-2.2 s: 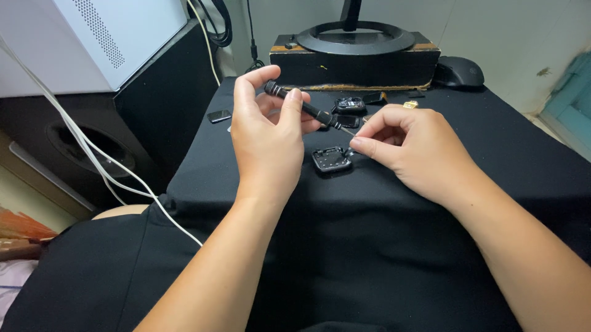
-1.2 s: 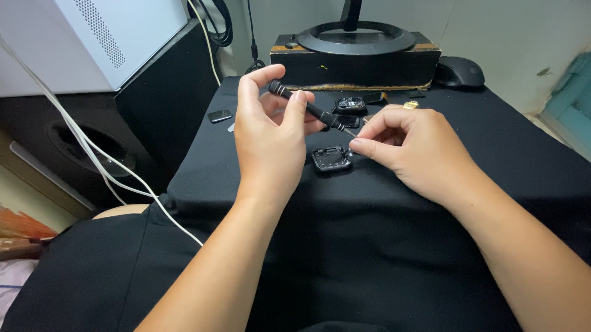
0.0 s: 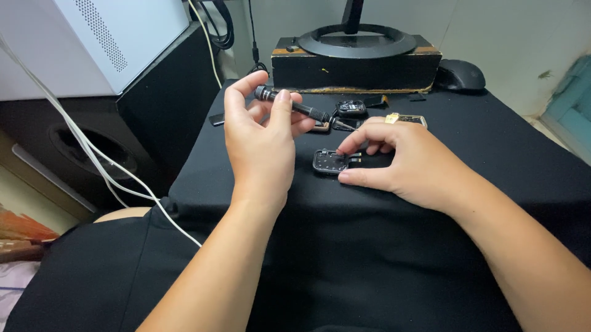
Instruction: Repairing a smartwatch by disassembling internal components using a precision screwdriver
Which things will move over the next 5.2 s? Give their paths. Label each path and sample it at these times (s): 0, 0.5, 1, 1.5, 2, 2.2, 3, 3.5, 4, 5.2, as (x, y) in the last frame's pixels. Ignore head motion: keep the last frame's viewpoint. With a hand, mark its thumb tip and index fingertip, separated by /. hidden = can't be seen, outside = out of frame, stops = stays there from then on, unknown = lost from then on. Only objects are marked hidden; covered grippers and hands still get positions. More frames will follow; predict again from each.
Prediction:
black precision screwdriver: (305, 110) (304, 109) (303, 108) (303, 108) (303, 109) (303, 110) (295, 97) (318, 106) (321, 107) (327, 107)
left hand: (283, 94)/(267, 79) (280, 93)/(265, 78) (278, 93)/(262, 79) (277, 93)/(261, 79) (277, 94)/(262, 80) (277, 94)/(261, 80) (287, 73)/(263, 47) (319, 87)/(308, 52) (324, 92)/(317, 55) (330, 86)/(327, 54)
right hand: (342, 179)/(338, 159) (338, 178)/(328, 155) (338, 178)/(344, 172) (349, 160)/(345, 167) (347, 158)/(345, 163) (340, 181)/(345, 165) (341, 181)/(351, 169) stops

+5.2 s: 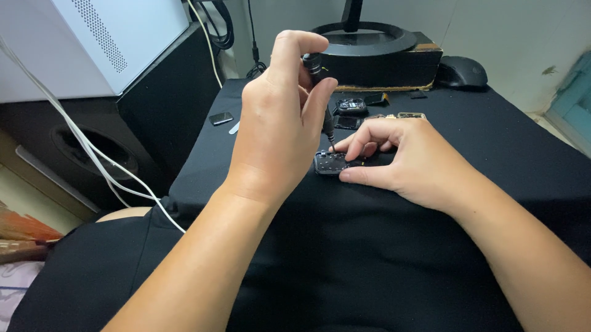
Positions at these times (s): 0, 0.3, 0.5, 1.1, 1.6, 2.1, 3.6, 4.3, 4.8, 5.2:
black precision screwdriver: (323, 104) (326, 104) (327, 104) (340, 100) stops
left hand: (326, 83)/(322, 51) (327, 85)/(325, 51) (329, 85)/(329, 51) (335, 75)/(358, 38) (346, 86)/(359, 42) (341, 85)/(366, 42) (351, 86)/(362, 45) (338, 84)/(358, 43) (356, 86)/(363, 49) (359, 89)/(364, 48)

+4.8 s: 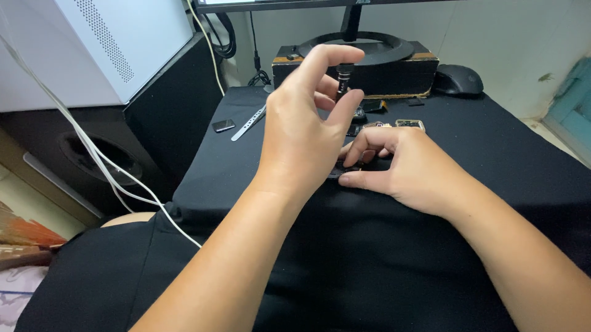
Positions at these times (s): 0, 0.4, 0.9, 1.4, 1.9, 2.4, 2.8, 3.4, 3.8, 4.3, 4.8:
left hand: (354, 96)/(360, 62) (357, 99)/(361, 61) (344, 102)/(354, 63) (348, 101)/(363, 60) (342, 98)/(363, 59) (353, 100)/(367, 62) (346, 97)/(369, 60) (349, 98)/(364, 61) (347, 97)/(364, 60) (344, 98)/(365, 60) (351, 97)/(362, 64)

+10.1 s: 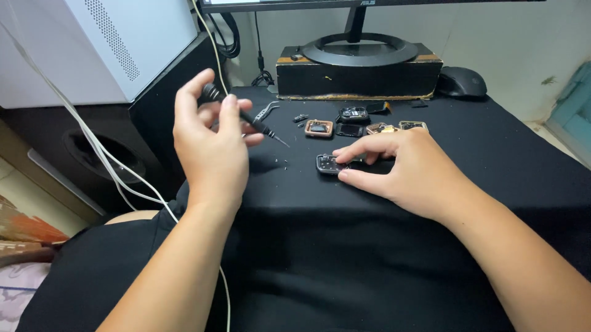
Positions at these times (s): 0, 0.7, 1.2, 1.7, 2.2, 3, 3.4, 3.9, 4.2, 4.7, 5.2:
black precision screwdriver: (246, 116) (245, 123) (235, 127) (247, 132) (291, 107) (312, 119) (312, 119) (312, 119) (314, 118) stops
left hand: (229, 99)/(211, 74) (227, 108)/(211, 89) (215, 113)/(203, 91) (229, 117)/(221, 96) (274, 91)/(263, 66) (293, 103)/(286, 80) (293, 103)/(286, 80) (295, 104)/(287, 80) (301, 103)/(290, 77) (318, 110)/(295, 77) (319, 110)/(296, 77)
right hand: (342, 178)/(335, 164) (343, 177)/(330, 163) (344, 179)/(331, 165) (351, 165)/(343, 163) (352, 156)/(346, 144) (353, 156)/(352, 156) (354, 156)/(353, 157) (354, 158)/(354, 158) (355, 158)/(355, 159) (355, 157)/(356, 159) (350, 158)/(359, 162)

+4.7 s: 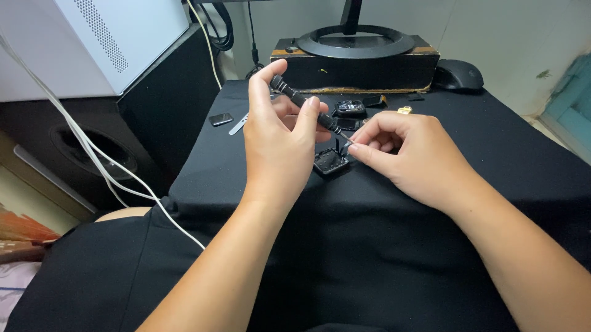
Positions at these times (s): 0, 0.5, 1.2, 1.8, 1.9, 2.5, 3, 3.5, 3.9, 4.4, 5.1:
black precision screwdriver: (311, 110) (312, 111) (302, 108) (274, 101) (274, 102) (276, 102) (278, 105) (279, 105) (302, 100) (325, 103) (327, 104)
left hand: (313, 102)/(289, 68) (314, 102)/(290, 68) (294, 94)/(268, 72) (258, 92)/(233, 80) (256, 91)/(231, 81) (259, 92)/(236, 80) (263, 92)/(239, 80) (267, 91)/(242, 77) (307, 86)/(270, 43) (331, 98)/(314, 46) (333, 100)/(317, 47)
right hand: (351, 151)/(352, 153) (347, 151)/(356, 156) (343, 170)/(335, 134) (341, 169)/(343, 171) (339, 174)/(325, 160) (342, 167)/(327, 145) (340, 173)/(332, 151) (341, 175)/(347, 159) (340, 177)/(354, 162) stops

